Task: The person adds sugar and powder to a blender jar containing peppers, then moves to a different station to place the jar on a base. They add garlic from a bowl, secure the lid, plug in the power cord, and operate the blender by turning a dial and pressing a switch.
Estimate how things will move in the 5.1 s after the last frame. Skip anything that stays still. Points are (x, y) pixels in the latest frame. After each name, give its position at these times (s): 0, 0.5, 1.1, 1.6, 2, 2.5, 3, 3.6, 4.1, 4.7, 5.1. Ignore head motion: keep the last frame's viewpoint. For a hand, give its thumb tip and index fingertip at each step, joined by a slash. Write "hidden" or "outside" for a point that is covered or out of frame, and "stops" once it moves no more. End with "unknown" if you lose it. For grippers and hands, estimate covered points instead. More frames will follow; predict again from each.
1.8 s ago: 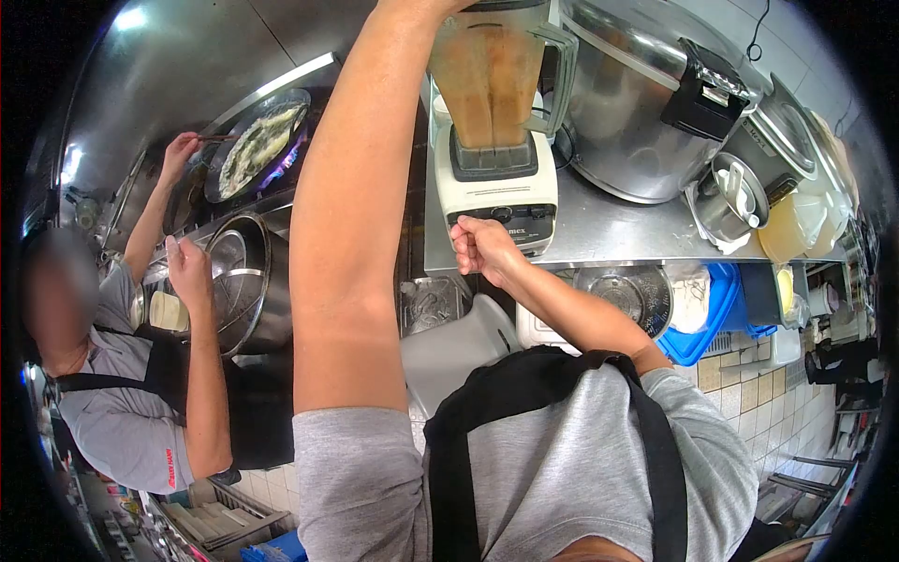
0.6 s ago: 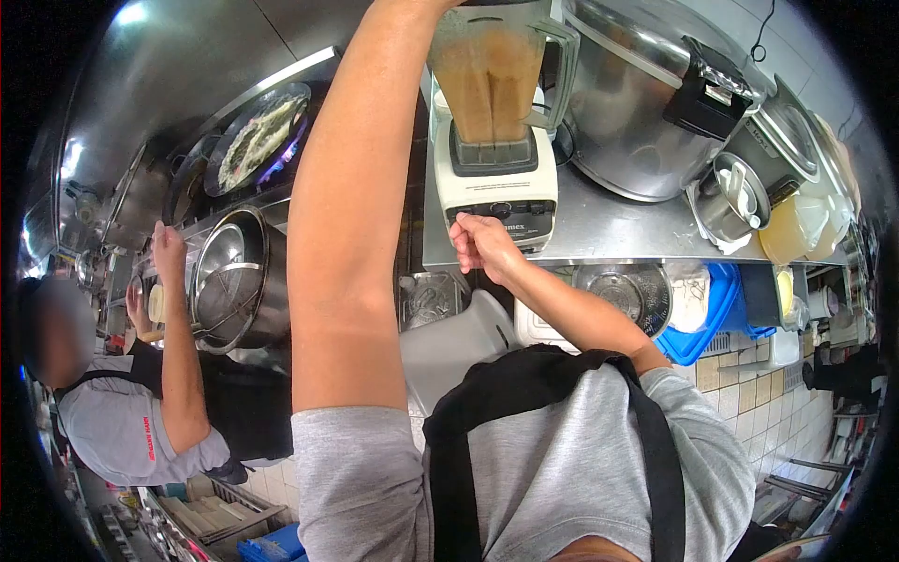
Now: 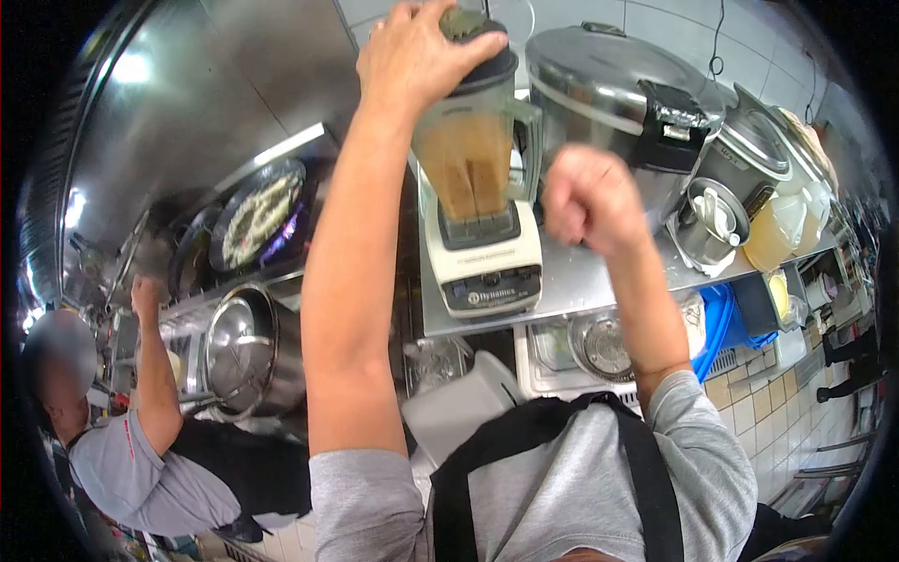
black blender lid with clear cap: (466, 45) (456, 47) (451, 54) (452, 51) (453, 53) (455, 55) hidden hidden (450, 49) stops
black blender power cord: (545, 208) (545, 208) (485, 27) (492, 12) (532, 115) (569, 273) (537, 335) (560, 309) (588, 240) stops
knotted black power cord: hidden hidden hidden hidden hidden hidden hidden hidden hidden (481, 54) (467, 27)
right hand: (564, 166)/(560, 197) outside outside outside unknown

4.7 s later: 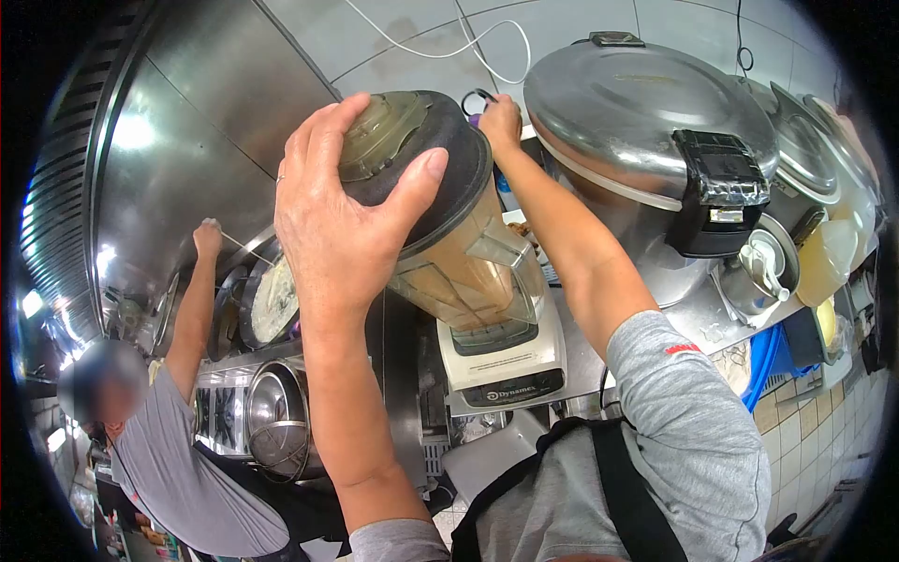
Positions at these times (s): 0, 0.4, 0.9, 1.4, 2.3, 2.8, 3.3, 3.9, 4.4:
knotted black power cord: (475, 98) (445, 76) (411, 49) outside (351, 26) (378, 97) (434, 64) (485, 3) (488, 2)
left hand: (435, 161)/(363, 108) (435, 163)/(359, 109) (432, 163)/(357, 110) (418, 165)/(350, 114) (276, 44)/(314, 52) (345, 62)/(360, 65) (320, 42)/(337, 44) (309, 196)/(337, 129) (294, 192)/(325, 121)
right hand: (487, 107)/(493, 101) (446, 69)/(459, 88) (427, 31)/(443, 32) outside (324, 9)/(339, 13) (374, 23)/(368, 18) outside/(381, 6) outside outside

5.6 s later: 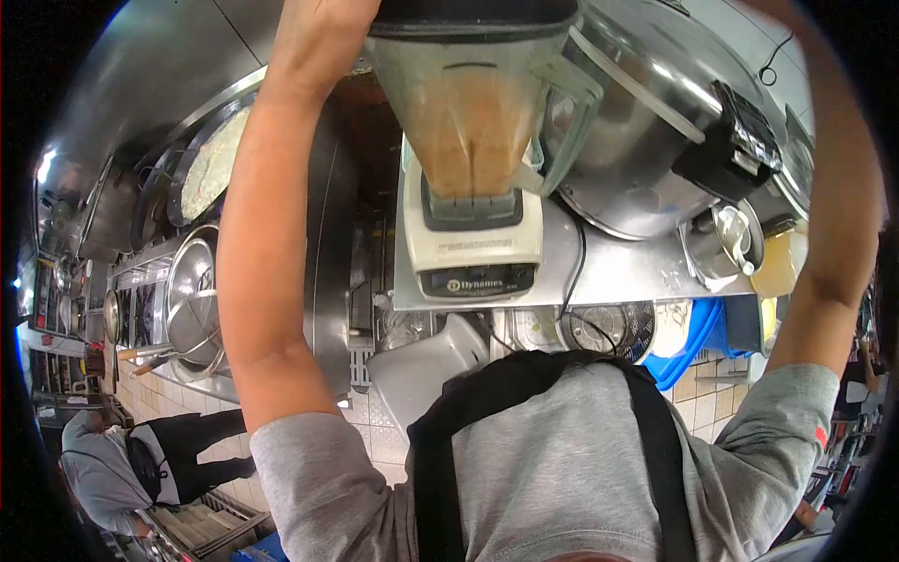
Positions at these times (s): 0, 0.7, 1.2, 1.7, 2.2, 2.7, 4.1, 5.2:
clear blender jar with orange mixture: (471, 119) (471, 119) (471, 119) (471, 119) (471, 119) (471, 119) (495, 134) (595, 177)
black blender lid with clear cap: (471, 11) (281, 63) (159, 151) (538, 353) (619, 299) (640, 273) (657, 287) (657, 287)

